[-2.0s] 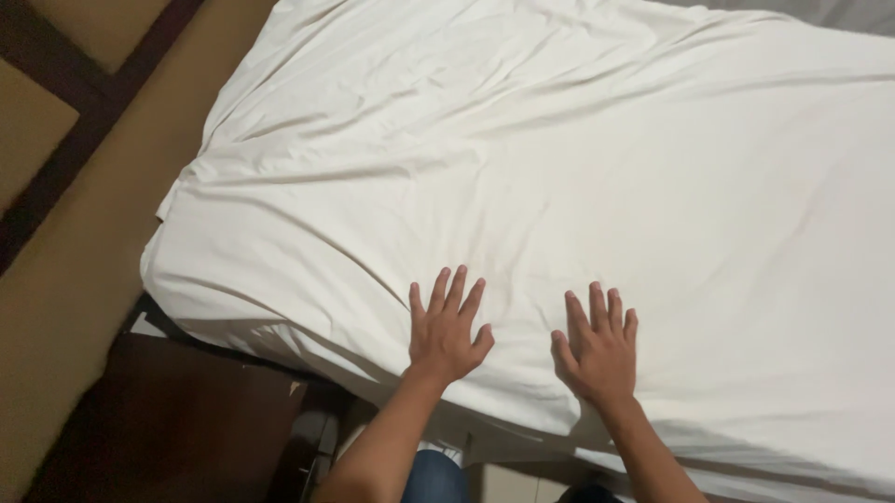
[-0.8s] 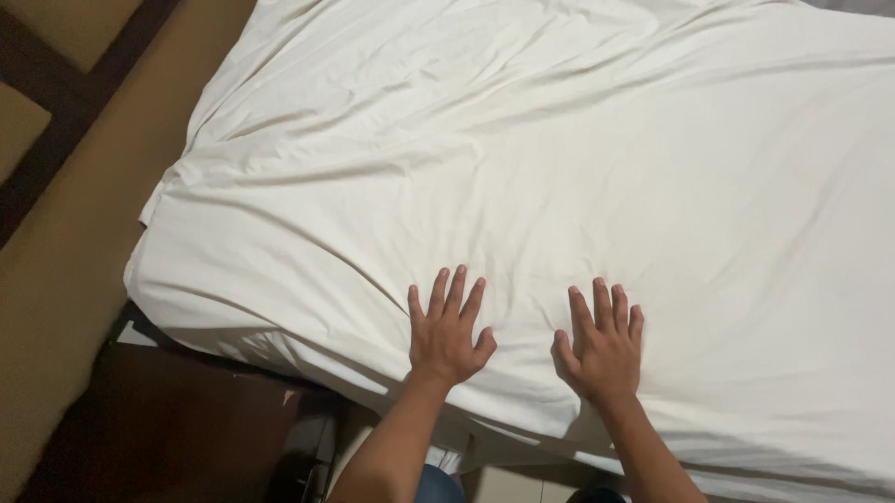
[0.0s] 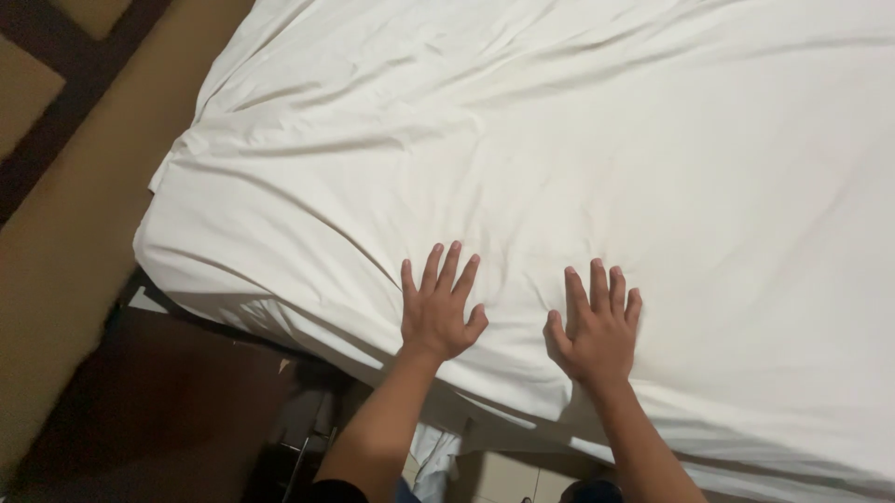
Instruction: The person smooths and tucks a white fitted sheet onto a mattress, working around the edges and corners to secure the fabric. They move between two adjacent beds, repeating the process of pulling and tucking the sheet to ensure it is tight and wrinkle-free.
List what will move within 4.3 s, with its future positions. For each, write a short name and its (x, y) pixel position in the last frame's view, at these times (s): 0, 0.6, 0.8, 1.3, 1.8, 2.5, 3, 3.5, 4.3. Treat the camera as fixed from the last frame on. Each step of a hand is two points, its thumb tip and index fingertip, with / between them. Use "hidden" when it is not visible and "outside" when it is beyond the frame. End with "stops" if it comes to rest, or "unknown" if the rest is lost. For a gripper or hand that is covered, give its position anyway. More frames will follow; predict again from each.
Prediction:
white bed sheet: (615, 182) (615, 182) (615, 182) (615, 182) (615, 182) (643, 198) (672, 216) (709, 217) (743, 223)
left hand: (479, 307)/(474, 256) (474, 306)/(470, 257) (474, 305)/(468, 257) (474, 305)/(469, 256) (479, 303)/(474, 254) (502, 328)/(500, 295) (547, 371)/(548, 363) (591, 392)/(598, 372) (668, 415)/(681, 400)
right hand: (554, 314)/(571, 270) (548, 313)/(565, 272) (547, 311)/(563, 269) (547, 311)/(565, 268) (553, 310)/(571, 267) (568, 327)/(581, 294) (614, 393)/(614, 382) (678, 414)/(683, 385) (795, 451)/(801, 436)

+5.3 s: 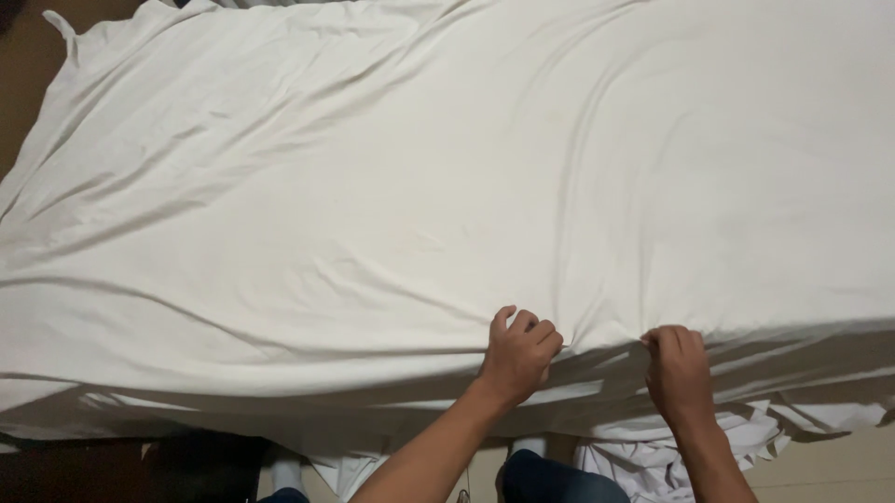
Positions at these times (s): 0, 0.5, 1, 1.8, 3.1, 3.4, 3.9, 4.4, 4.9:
white bed sheet: (482, 182) (478, 180) (459, 185) (447, 198) (416, 174) stops
left hand: (551, 347)/(554, 344) (499, 361)/(497, 331) (359, 373)/(355, 341) (275, 386)/(269, 366) outside outside/(46, 500) (90, 474)/(74, 439) (141, 363)/(123, 339) (141, 312)/(121, 279)
right hand: (650, 343)/(648, 340) (589, 348)/(598, 337) (376, 367)/(372, 338) (345, 378)/(342, 368) (188, 497)/(185, 457) (183, 486)/(183, 445) (175, 434)/(173, 394) (191, 339)/(187, 297) (189, 298)/(199, 253)

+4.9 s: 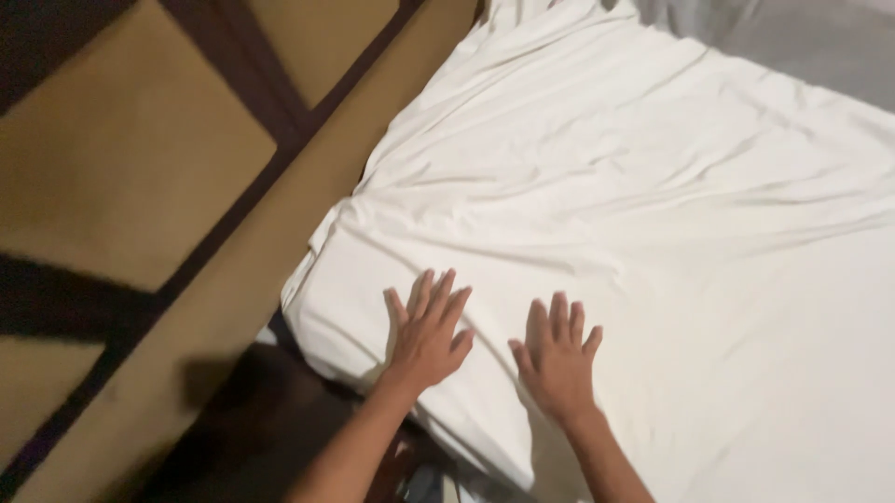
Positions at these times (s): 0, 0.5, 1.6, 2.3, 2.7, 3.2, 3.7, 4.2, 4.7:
white bed sheet: (699, 265) (699, 265) (683, 316) (671, 315) (657, 301) (651, 303) (694, 325) (719, 327) (719, 319)
left hand: (470, 333)/(466, 289) (462, 330)/(462, 287) (416, 361)/(423, 339) (371, 374)/(368, 368) (330, 334)/(335, 325) (325, 341)/(323, 336) (391, 384)/(393, 364) (464, 409)/(465, 401) (504, 443)/(514, 426)
right hand: (514, 342)/(542, 301) (514, 336)/(543, 296) (431, 380)/(450, 355) (411, 400)/(410, 392) (372, 374)/(372, 350) (369, 378)/(363, 358) (442, 428)/(448, 396) (538, 448)/(538, 436) (575, 486)/(588, 466)

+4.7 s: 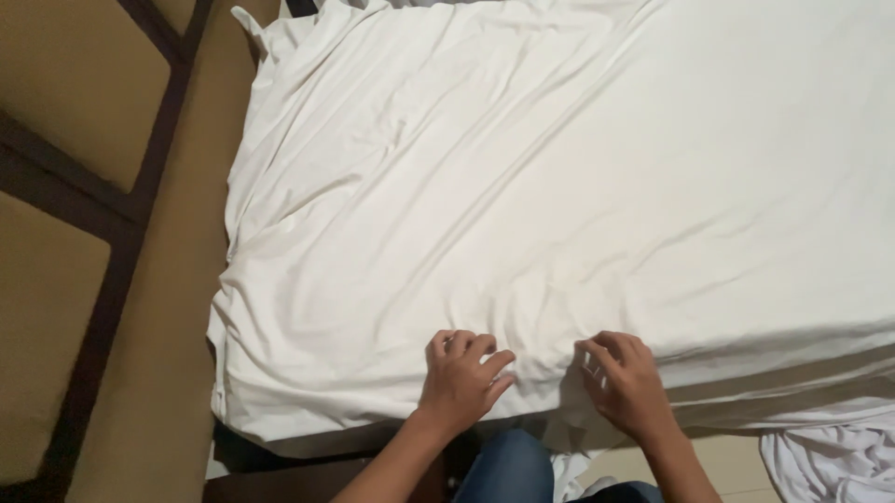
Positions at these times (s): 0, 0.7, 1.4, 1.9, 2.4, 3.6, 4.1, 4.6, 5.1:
white bed sheet: (594, 196) (591, 192) (595, 197) (699, 167) stops
left hand: (511, 379)/(509, 358) (544, 377)/(545, 358) (592, 367)/(590, 363) (610, 293)/(600, 268) (619, 229)/(599, 193) outside/(836, 0) outside outside outside
right hand: (587, 372)/(583, 346) (625, 364)/(622, 353) (690, 363)/(685, 358) (687, 291)/(701, 278) (747, 255)/(763, 223) outside outside outside outside

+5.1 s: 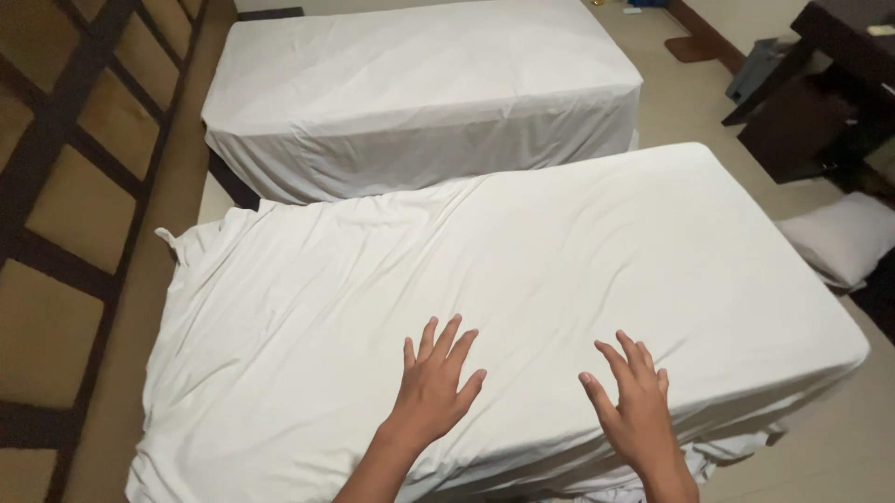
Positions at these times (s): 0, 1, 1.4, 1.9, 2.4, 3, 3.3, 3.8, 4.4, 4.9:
left hand: (480, 376)/(470, 333) (522, 359)/(501, 322) (525, 351)/(505, 314) (589, 359)/(559, 327) (605, 400)/(566, 369) (617, 468)/(572, 433) (649, 492)/(604, 451) (708, 478)/(663, 435) (839, 497)/(784, 454) outside/(828, 491)
right hand: (583, 378)/(599, 346) (609, 345)/(611, 313) (611, 337)/(610, 307) (649, 318)/(639, 287) (650, 346)/(633, 315) (664, 406)/(644, 371) (700, 430)/(680, 391) (762, 423)/(743, 384) (872, 431)/(848, 391) outside/(886, 413)

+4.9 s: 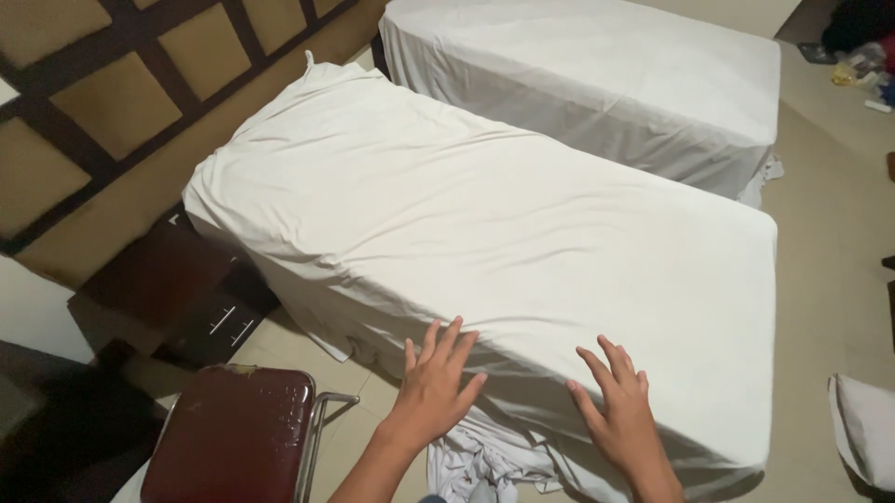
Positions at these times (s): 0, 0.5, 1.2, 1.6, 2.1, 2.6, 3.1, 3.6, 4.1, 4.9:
white bed sheet: (487, 235) (487, 235) (487, 235) (487, 235) (487, 235) (487, 235) (487, 235) (487, 235) (487, 235) (511, 244)
left hand: (481, 377)/(472, 333) (468, 405)/(459, 356) (555, 438)/(541, 386) (643, 466)/(621, 413) (671, 477)/(646, 421) (673, 448)/(649, 397) (639, 399)/(622, 355) (648, 383)/(630, 344) (614, 372)/(601, 342) (579, 363)/(576, 360)
right hand: (573, 385)/(581, 350) (569, 416)/(578, 379) (670, 457)/(678, 416) (760, 478)/(761, 434) (776, 471)/(772, 425) (764, 445)/(763, 403) (714, 397)/(715, 360) (711, 379)/(711, 341) (655, 367)/(656, 338) (599, 365)/(601, 361)

